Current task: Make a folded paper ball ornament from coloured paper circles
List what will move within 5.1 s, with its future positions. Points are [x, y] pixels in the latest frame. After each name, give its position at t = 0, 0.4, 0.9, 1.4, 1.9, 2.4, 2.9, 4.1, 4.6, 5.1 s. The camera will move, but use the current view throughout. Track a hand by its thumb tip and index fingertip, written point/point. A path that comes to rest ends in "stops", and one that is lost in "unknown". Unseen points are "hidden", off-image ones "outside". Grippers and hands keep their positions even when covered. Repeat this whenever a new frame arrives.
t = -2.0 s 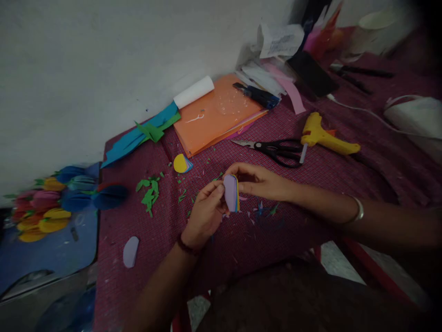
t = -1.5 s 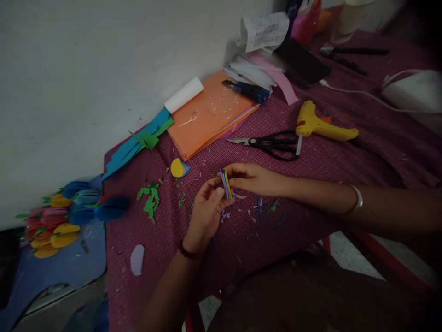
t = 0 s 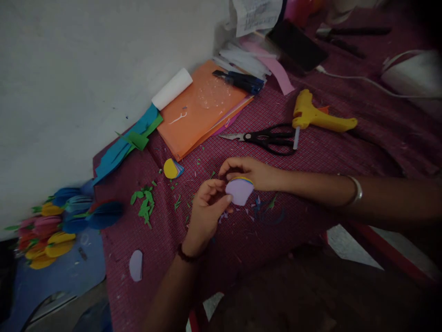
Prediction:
stack of folded coloured paper circles: [239, 190] [222, 185] stops
left hand: [233, 196]/[224, 186] [221, 192]/[215, 181] [224, 193]/[215, 178] [221, 196]/[225, 187] [220, 194]/[221, 187] [219, 194]/[222, 190] [222, 196]/[223, 193] [219, 195]/[226, 191] [218, 191]/[219, 192] [219, 191]/[223, 190]
right hand: [224, 180]/[222, 178] [228, 176]/[219, 169] [229, 195]/[221, 187] [230, 193]/[221, 184] [227, 191]/[221, 183] [228, 190]/[222, 183] [232, 185]/[222, 181] [229, 183]/[230, 187] stops

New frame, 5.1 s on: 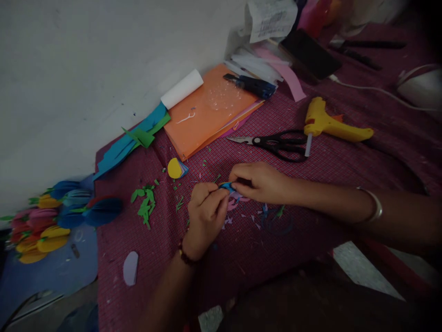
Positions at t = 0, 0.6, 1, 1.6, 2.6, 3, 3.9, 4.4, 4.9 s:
stack of folded coloured paper circles: [230, 189] [230, 191] [231, 189] [229, 187] [228, 184] [225, 187] [221, 194] [220, 181] [218, 179]
left hand: [225, 195]/[229, 194] [224, 197]/[229, 197] [228, 199]/[230, 198] [225, 198]/[227, 199] [221, 196]/[221, 192] [218, 196]/[215, 193] [202, 183]/[211, 182] [220, 198]/[206, 179] [213, 189]/[212, 192]
right hand: [233, 185]/[234, 189] [234, 191]/[230, 185] [237, 196]/[219, 183] [236, 191]/[224, 178] [237, 187]/[225, 171] [235, 189]/[224, 174] [229, 197]/[227, 183] [235, 180]/[231, 165] [236, 182]/[228, 170]

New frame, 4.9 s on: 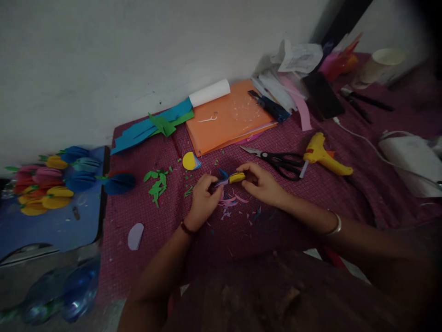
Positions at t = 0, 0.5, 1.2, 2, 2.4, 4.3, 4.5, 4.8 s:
stack of folded coloured paper circles: [228, 178] [231, 181] [192, 212] [166, 228] [161, 228] [204, 197] [204, 203] [209, 208]
yellow hot glue gun: [323, 155] [323, 155] [323, 155] [323, 155] [323, 155] hidden [331, 164] [270, 211]
left hand: [221, 185]/[220, 188] [226, 188]/[222, 184] [189, 217]/[191, 210] [158, 236]/[164, 230] [154, 238]/[157, 238] [201, 209]/[196, 206] [204, 216]/[200, 214] [209, 224]/[205, 228]
right hand: [242, 184]/[238, 173] [241, 181]/[240, 177] [233, 177]/[231, 177] [184, 171]/[184, 174] [171, 168]/[171, 168] unknown

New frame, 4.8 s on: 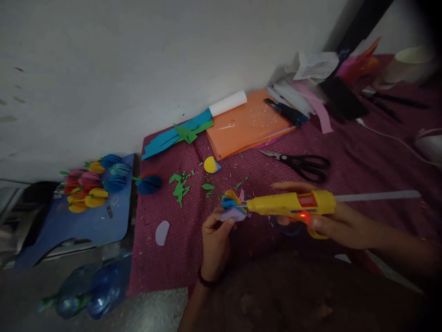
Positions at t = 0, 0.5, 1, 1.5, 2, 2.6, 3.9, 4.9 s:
stack of folded coloured paper circles: [233, 206] [237, 213] [238, 214] [232, 214] [205, 229] [202, 223] [207, 212] [214, 217]
yellow hot glue gun: [298, 206] [295, 207] [296, 209] hidden hidden [348, 154] stops
green paper leaf: [208, 187] [208, 187] [208, 187] [208, 187] [208, 187] [207, 187] [201, 202] [209, 201]
left hand: [235, 220]/[230, 225] [237, 226]/[232, 229] [237, 228]/[234, 229] [230, 229]/[226, 226] [202, 242]/[200, 239] [198, 239]/[200, 240] [210, 227]/[211, 229] [212, 224]/[214, 231]
right hand: [304, 221]/[273, 192] [296, 223]/[269, 193] [298, 224]/[273, 211] unknown

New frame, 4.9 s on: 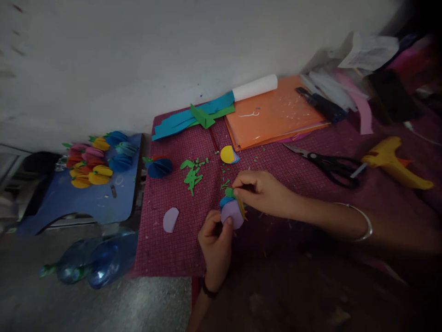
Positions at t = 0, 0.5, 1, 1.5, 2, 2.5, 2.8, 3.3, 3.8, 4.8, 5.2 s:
stack of folded coloured paper circles: [232, 211] [236, 207] [240, 205] [242, 208] [250, 217] [249, 215] [249, 217] [248, 216] [243, 210] [246, 224] [246, 211]
green paper leaf: [229, 193] [230, 191] [233, 192] [236, 197] [247, 196] [255, 187] [255, 187] [253, 191] [243, 196] [239, 203] [229, 201]
left hand: [230, 219]/[232, 226] [233, 216]/[232, 221] [238, 217]/[235, 220] [241, 217]/[240, 219] [248, 223]/[247, 223] [245, 225]/[245, 221] [244, 225]/[244, 224] [243, 224]/[244, 225] [243, 221]/[245, 219] [236, 220]/[239, 213] [239, 219]/[238, 214]
right hand: [236, 191]/[237, 198] [254, 186]/[251, 191] [253, 208]/[239, 189] [254, 209]/[241, 200] [251, 199]/[262, 202] [252, 193]/[269, 197] [252, 193]/[267, 198] [252, 191]/[256, 194] [252, 214]/[249, 207] [256, 212]/[246, 200] [259, 209]/[248, 198]

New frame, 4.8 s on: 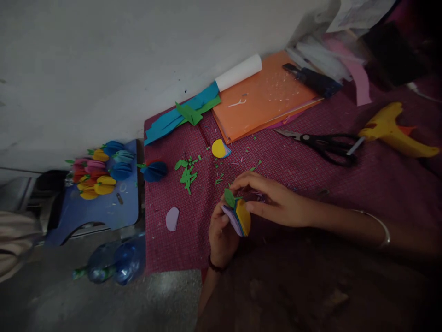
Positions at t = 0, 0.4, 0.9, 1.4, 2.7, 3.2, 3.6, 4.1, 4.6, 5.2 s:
stack of folded coloured paper circles: [237, 217] [236, 204] [236, 204] [242, 205] [232, 198] [232, 204] [236, 207] [236, 204] [230, 203] [185, 222]
green paper leaf: [229, 197] [220, 197] [223, 199] [228, 186] [228, 191] [228, 194] [230, 192] [229, 186] [221, 190] [175, 207]
left hand: [228, 214]/[231, 207] [231, 213]/[230, 208] [234, 210]/[232, 199] [227, 208]/[228, 200] [237, 206]/[231, 208] [238, 210]/[229, 212] [240, 209]/[230, 212] [237, 209]/[234, 210] [233, 210]/[225, 208] [184, 225]/[179, 219]
right hand: [244, 205]/[233, 194] [248, 201]/[237, 192] [247, 207]/[235, 198] [248, 193]/[241, 188] [247, 200]/[233, 182] [246, 201]/[235, 188] [248, 203]/[249, 196] [249, 198]/[255, 195] [244, 193]/[243, 188] [192, 172]/[192, 173]

